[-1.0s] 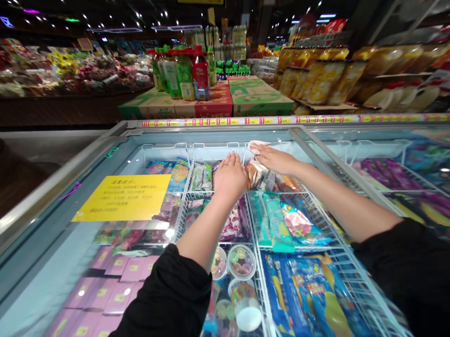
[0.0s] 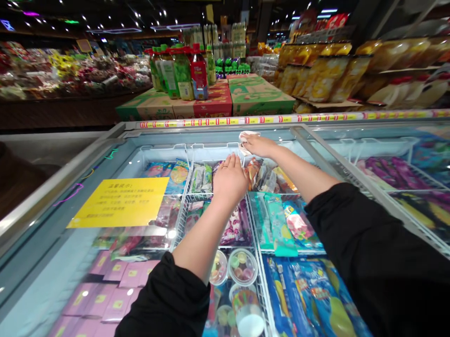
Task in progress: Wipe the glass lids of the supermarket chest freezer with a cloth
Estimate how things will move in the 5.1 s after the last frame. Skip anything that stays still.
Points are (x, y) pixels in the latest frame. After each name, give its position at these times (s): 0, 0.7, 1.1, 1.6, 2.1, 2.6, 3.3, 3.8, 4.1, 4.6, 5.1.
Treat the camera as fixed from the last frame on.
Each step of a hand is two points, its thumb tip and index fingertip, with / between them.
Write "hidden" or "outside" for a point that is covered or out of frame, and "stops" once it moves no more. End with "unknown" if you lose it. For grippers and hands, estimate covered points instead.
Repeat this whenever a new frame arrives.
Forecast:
white cloth: (246, 141) (253, 141) (242, 137) (252, 135) (258, 135) (267, 137) (260, 139) (264, 145) (262, 155) (253, 157) (256, 157)
right hand: (243, 142)/(239, 136) (249, 143)/(244, 137) (236, 138)/(235, 133) (246, 135)/(245, 131) (253, 133)/(249, 130) (262, 137)/(259, 132) (254, 139)/(252, 133) (259, 147)/(257, 139) (257, 156)/(251, 146) (250, 161)/(244, 150) (250, 161)/(245, 149)

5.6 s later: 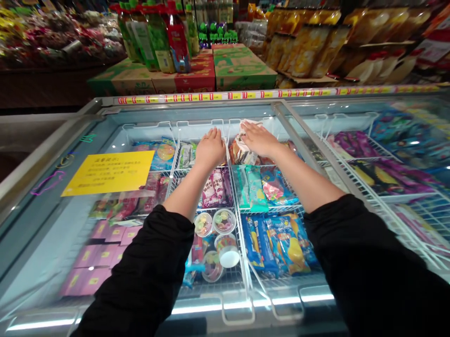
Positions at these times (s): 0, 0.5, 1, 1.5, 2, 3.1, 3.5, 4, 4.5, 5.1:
white cloth: (247, 135) (254, 143) (249, 146) (253, 149) (261, 166) (267, 195) (271, 221) (284, 240) (295, 263) (303, 284)
left hand: (222, 140)/(219, 130) (223, 140)/(219, 130) (221, 141)/(218, 130) (220, 148)/(219, 139) (221, 180)/(220, 162) (234, 195)/(241, 181) (248, 227)/(253, 203) (252, 237)/(258, 211) (256, 239)/(266, 215) (270, 260)/(275, 231)
right hand: (239, 137)/(239, 125) (251, 139)/(249, 127) (247, 143)/(244, 130) (251, 149)/(251, 136) (257, 168)/(252, 150) (265, 201)/(257, 176) (272, 230)/(256, 200) (283, 251)/(266, 216) (292, 275)/(274, 234) (311, 294)/(274, 276)

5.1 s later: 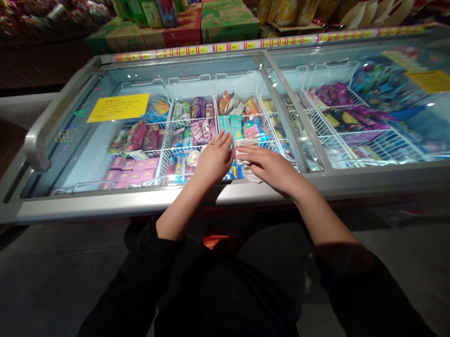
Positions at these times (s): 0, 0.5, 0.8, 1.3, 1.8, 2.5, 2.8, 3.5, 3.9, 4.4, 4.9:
white cloth: (247, 158) (254, 160) (251, 163) (264, 159) (266, 157) (277, 137) (260, 135) (267, 126) (256, 123) (249, 111) (247, 107)
left hand: (229, 151)/(234, 136) (229, 151)/(239, 135) (229, 154)/(241, 136) (230, 154)/(238, 139) (236, 157)/(245, 142) (240, 152)/(244, 136) (247, 134)/(252, 121) (240, 132)/(240, 118) (235, 122)/(237, 109) (232, 125)/(232, 112) (236, 116)/(234, 105)
right hand: (251, 164)/(230, 157) (254, 171)/(243, 159) (255, 178)/(237, 167) (266, 174)/(251, 162) (266, 174)/(252, 160) (274, 149)/(262, 136) (265, 150)/(251, 138) (265, 136)/(254, 125) (255, 134)/(243, 123) (249, 122)/(237, 113) (244, 115)/(235, 105)

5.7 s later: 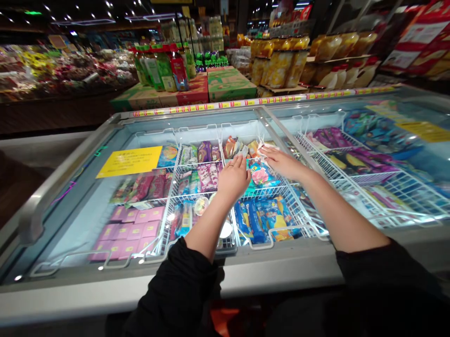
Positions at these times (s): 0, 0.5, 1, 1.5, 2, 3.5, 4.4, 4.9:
white cloth: (264, 152) (260, 153) (257, 152) (259, 150) (252, 145) (257, 133) (253, 127) (252, 126)
left hand: (248, 169)/(245, 157) (243, 166)/(239, 152) (247, 158)/(243, 147) (248, 159)/(243, 148) (246, 158)/(239, 146) (240, 157)/(240, 148) (241, 147)/(239, 141) (237, 146)/(234, 137)
right hand: (262, 159)/(252, 151) (260, 160)/(250, 150) (260, 159)/(247, 151) (257, 159)/(248, 150) (250, 152)/(244, 144) (252, 136)/(247, 131) (247, 130)/(244, 127) (245, 129)/(242, 126)

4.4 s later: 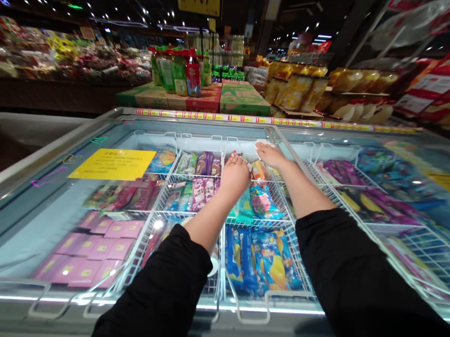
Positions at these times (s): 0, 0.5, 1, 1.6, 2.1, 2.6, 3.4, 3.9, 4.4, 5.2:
white cloth: (262, 147) (260, 146) (258, 142) (255, 141) (256, 141) (256, 142) (250, 135) stops
left hand: (246, 168)/(245, 160) (242, 167)/(240, 155) (243, 167)/(239, 155) (243, 167)/(240, 155) (241, 164)/(240, 158) (240, 155)/(237, 146) (240, 155)/(237, 146) (240, 154)/(237, 146) (240, 154)/(237, 147) (239, 147)/(237, 141)
right hand: (255, 149)/(252, 145) (253, 148)/(250, 143) (253, 146)/(250, 141) (251, 144)/(248, 139) (252, 145)/(248, 140) (252, 147)/(246, 142) (244, 139)/(241, 135) stops

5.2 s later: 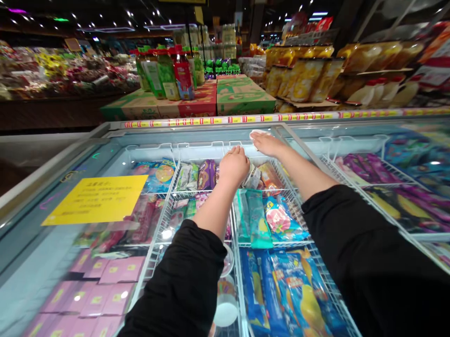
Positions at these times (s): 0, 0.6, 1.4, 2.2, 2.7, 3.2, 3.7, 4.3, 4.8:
white cloth: (257, 136) (248, 134) (256, 133) (245, 128) (245, 130) (256, 130) (264, 129) (265, 130) (267, 132)
right hand: (250, 141)/(247, 135) (243, 139)/(239, 134) (251, 139)/(246, 134) (240, 132)/(236, 128) (243, 134)/(237, 130) (252, 135)/(247, 129) (260, 133)/(255, 129) (261, 134)/(257, 129) (262, 138)/(257, 132)

